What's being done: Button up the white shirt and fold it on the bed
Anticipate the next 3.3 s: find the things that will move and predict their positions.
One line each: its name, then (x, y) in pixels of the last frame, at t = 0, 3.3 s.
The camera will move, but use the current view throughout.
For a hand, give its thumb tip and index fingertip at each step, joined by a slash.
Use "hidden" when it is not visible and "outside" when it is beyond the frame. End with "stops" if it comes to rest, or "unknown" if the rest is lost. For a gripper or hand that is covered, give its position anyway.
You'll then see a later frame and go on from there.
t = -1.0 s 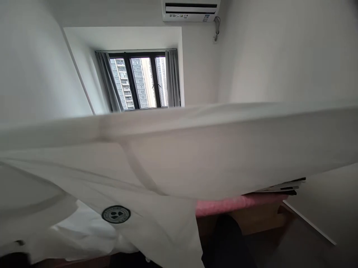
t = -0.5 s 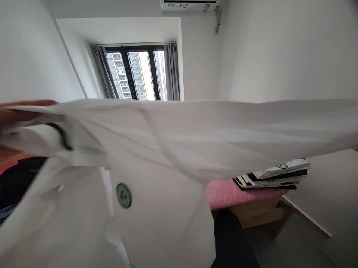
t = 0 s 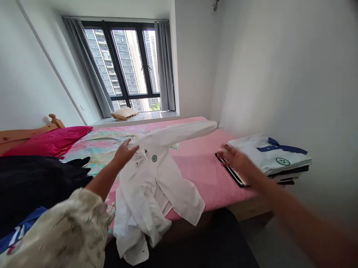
white button-up shirt: (152, 182) (169, 223)
left hand: (140, 147)/(130, 139) (130, 257)/(133, 256)
right hand: (224, 156)/(224, 147) (227, 222)/(225, 219)

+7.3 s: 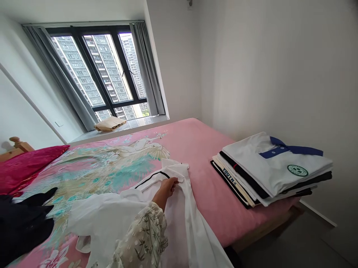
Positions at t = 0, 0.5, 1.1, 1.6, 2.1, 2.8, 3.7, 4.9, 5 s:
white button-up shirt: (168, 238) (153, 261) outside outside outside outside outside outside outside
left hand: (177, 177)/(177, 182) (146, 176)/(146, 178) outside outside outside outside outside outside outside

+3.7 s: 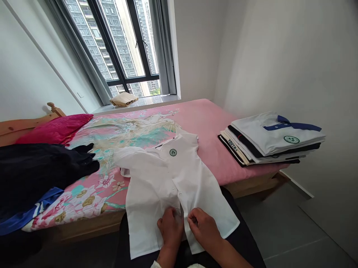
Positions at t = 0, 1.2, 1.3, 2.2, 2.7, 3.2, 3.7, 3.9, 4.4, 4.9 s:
white button-up shirt: (175, 190) (172, 185) (173, 185) (175, 188) (174, 187) (175, 187) (175, 188) (173, 193) (172, 191) (166, 194)
left hand: (180, 216)/(177, 211) (163, 213)/(164, 212) (166, 215)/(166, 213) (177, 221)/(180, 225) (178, 222)/(179, 226) (178, 222)/(180, 224) (178, 228)/(181, 226) (178, 229)/(180, 229) (133, 232)/(130, 228) (121, 228)/(122, 225)
right hand: (192, 217)/(191, 221) (185, 218)/(184, 221) (186, 219)/(184, 221) (184, 220)/(182, 225) (180, 220)/(181, 224) (182, 219)/(184, 224) (181, 224)/(183, 229) (180, 226)/(180, 231) (188, 207)/(188, 205) (170, 163)/(168, 162)

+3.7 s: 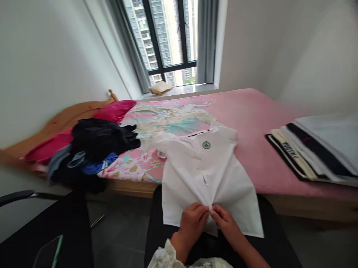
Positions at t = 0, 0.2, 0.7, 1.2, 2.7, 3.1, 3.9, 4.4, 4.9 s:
white button-up shirt: (205, 177) (202, 181) (201, 179) (196, 179) (197, 164) (198, 165) (196, 166) (197, 168) (196, 170)
left hand: (205, 214)/(208, 213) (204, 214)/(205, 215) (163, 202)/(160, 198) (156, 195)/(156, 193) (203, 160)/(199, 165) (200, 162)/(198, 166) (193, 159)/(192, 166) (196, 172)/(197, 170) (196, 175)/(197, 176)
right hand: (208, 211)/(209, 216) (207, 213)/(206, 217) (218, 198)/(216, 197) (203, 152)/(200, 150) (213, 157)/(213, 159) (206, 160)/(209, 163) (199, 167)/(199, 168) (200, 176)/(201, 175) (200, 174)/(200, 174)

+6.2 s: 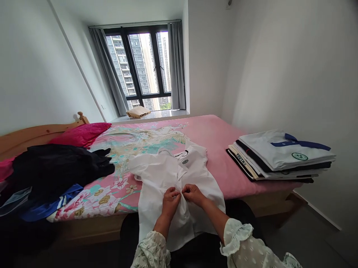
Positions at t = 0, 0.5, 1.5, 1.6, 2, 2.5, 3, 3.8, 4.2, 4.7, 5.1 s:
white button-up shirt: (180, 194) (180, 194) (180, 195) (181, 195) (180, 195) (180, 194) (180, 194) (179, 193) (176, 192) (176, 187) (179, 185)
left hand: (180, 195)/(181, 194) (179, 194)/(181, 194) (179, 195)/(181, 196) (179, 195)/(181, 196) (179, 196)/(181, 197) (179, 195)/(180, 196) (180, 196)/(181, 195) (180, 195)/(183, 194) (179, 194)/(182, 194) (175, 178)/(176, 180) (178, 179)/(178, 178)
right hand: (182, 194)/(183, 194) (182, 193)/(182, 193) (181, 194)/(185, 192) (181, 194)/(185, 192) (183, 194)/(185, 191) (182, 194)/(184, 190) (181, 194)/(185, 190) (180, 181)/(179, 181) (177, 180)/(177, 181) (179, 180)/(178, 181) (180, 178)/(180, 179)

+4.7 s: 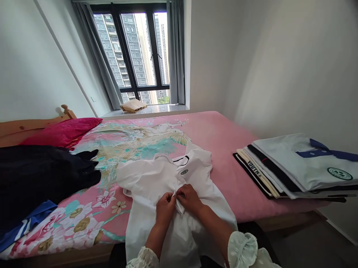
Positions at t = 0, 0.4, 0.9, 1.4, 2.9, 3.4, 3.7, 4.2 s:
left hand: (175, 195)/(176, 197) (178, 196)/(179, 194) (176, 192)/(179, 194) (178, 193)/(178, 196) (178, 205)/(180, 202) (176, 199)/(177, 197) stops
right hand: (179, 196)/(178, 197) (181, 193)/(181, 195) (181, 193)/(181, 195) (181, 194)/(180, 197) (177, 200)/(182, 205) (179, 195)/(183, 198) (179, 195)/(184, 197) (184, 175)/(186, 177)

